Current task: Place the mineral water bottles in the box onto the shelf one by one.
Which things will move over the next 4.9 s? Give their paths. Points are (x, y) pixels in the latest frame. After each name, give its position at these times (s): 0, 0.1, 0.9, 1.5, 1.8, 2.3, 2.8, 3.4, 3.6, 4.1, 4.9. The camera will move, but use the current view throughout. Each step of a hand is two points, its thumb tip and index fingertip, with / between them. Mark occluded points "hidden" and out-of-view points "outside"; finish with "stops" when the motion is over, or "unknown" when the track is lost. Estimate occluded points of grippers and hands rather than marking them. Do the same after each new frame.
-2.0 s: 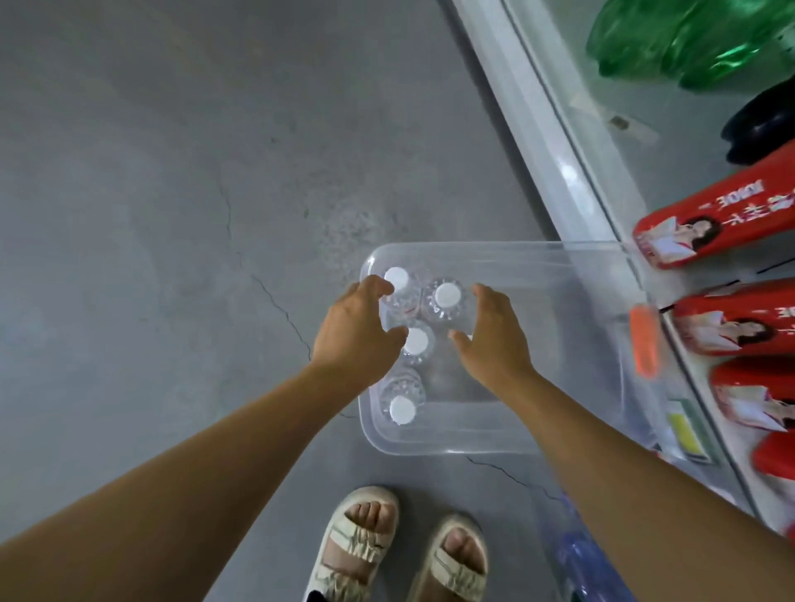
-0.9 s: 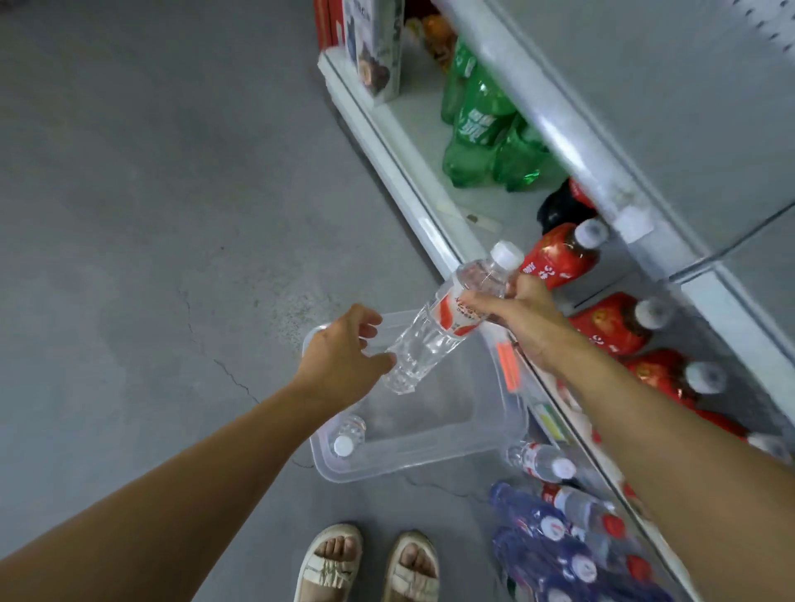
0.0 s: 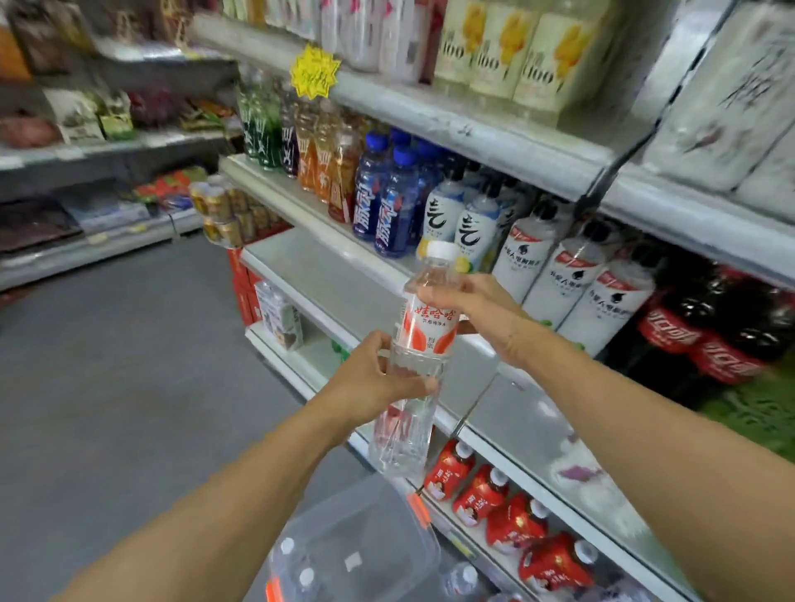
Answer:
clear water bottle with red-white label: (419, 360) (445, 339) outside hidden hidden hidden hidden hidden hidden hidden hidden
left hand: (441, 387)/(414, 345) (463, 367)/(436, 322) unknown
right hand: (414, 294)/(407, 288) (444, 264)/(437, 256) unknown

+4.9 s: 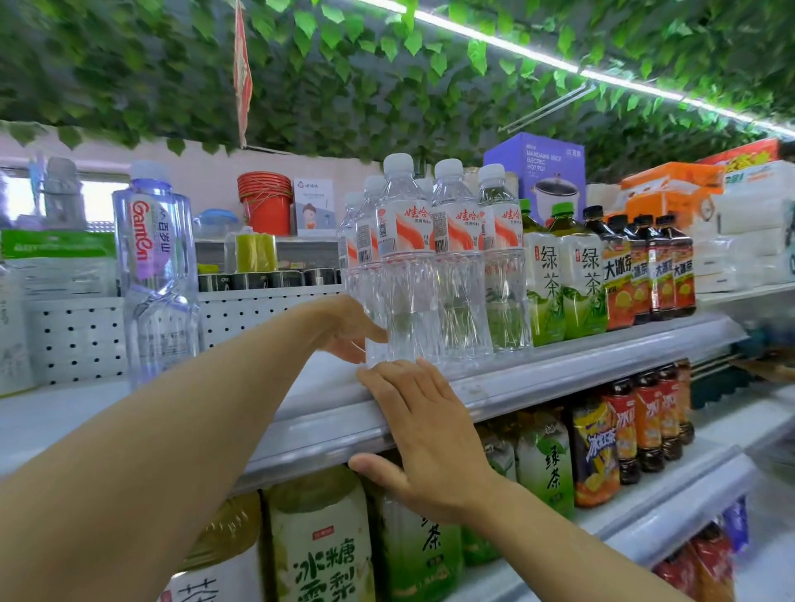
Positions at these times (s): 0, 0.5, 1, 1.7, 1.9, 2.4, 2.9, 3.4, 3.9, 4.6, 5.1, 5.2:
left hand: (387, 338)/(377, 333) (356, 342)/(341, 327) (359, 334)/(348, 334) (296, 348)/(274, 328) (184, 395)/(166, 362) unknown
right hand: (345, 446)/(357, 375) (346, 447)/(360, 375) (346, 448)/(360, 372) (333, 464)/(349, 382) outside/(260, 485) unknown

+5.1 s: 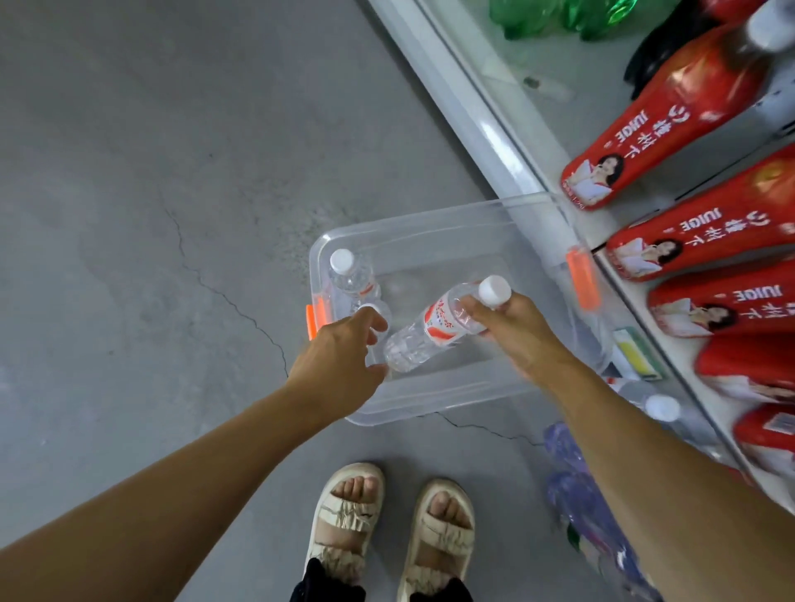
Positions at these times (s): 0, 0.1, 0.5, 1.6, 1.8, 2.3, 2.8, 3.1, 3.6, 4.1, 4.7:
clear water bottle with red-white label: (441, 325) (469, 309) hidden hidden hidden hidden hidden hidden hidden hidden hidden
left hand: (391, 361)/(388, 321) (406, 357)/(401, 311) unknown
right hand: (459, 301)/(460, 291) (491, 277)/(488, 269) unknown

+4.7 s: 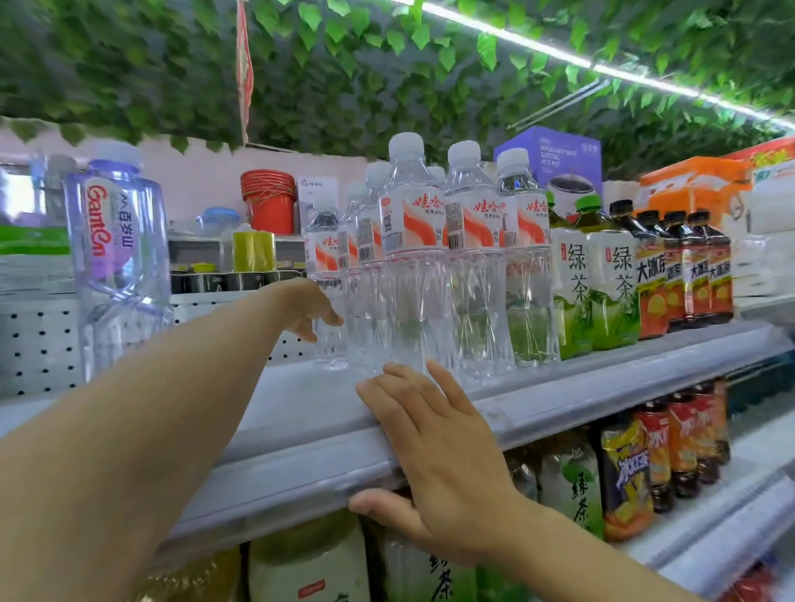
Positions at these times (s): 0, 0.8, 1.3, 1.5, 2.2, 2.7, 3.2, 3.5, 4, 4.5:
left hand: (340, 324)/(317, 301) (351, 335)/(359, 319) (340, 341)/(338, 325) (321, 344)/(312, 323) (168, 387)/(145, 353) unknown
right hand: (345, 477)/(356, 391) (344, 481)/(358, 394) (344, 483)/(359, 395) (340, 486)/(357, 397) (245, 585)/(275, 437) unknown

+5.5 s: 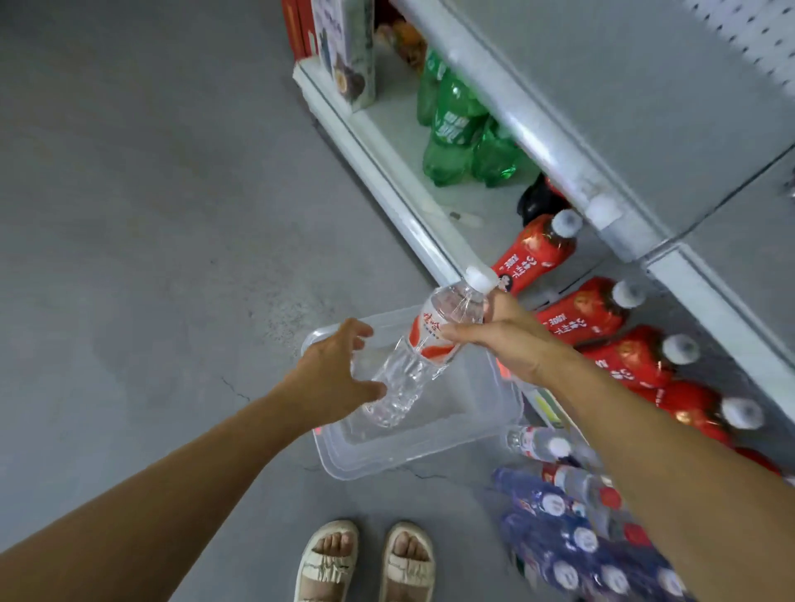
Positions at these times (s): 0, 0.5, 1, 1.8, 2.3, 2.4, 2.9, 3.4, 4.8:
left hand: (388, 386)/(373, 331) outside/(710, 20) unknown

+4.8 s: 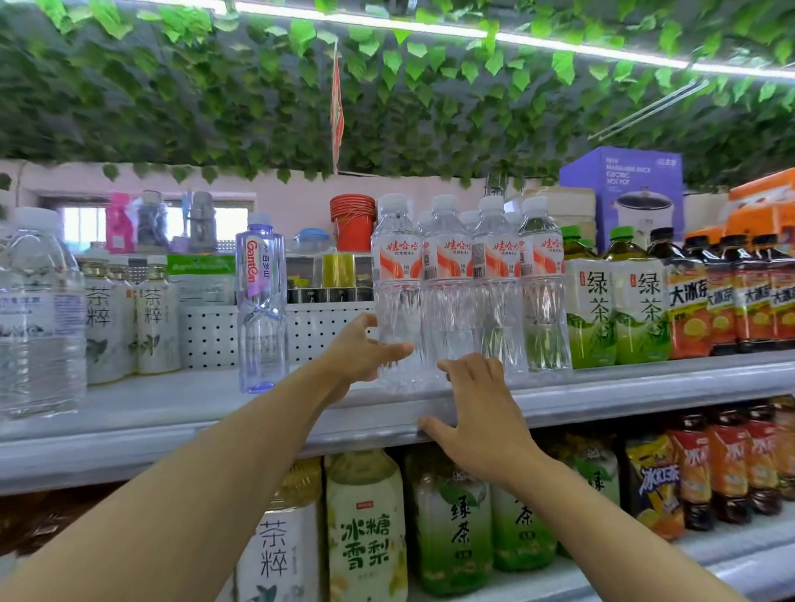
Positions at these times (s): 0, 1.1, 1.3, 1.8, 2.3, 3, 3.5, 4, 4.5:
left hand: (413, 348)/(392, 323) outside outside unknown
right hand: (413, 406)/(432, 351) outside outside unknown

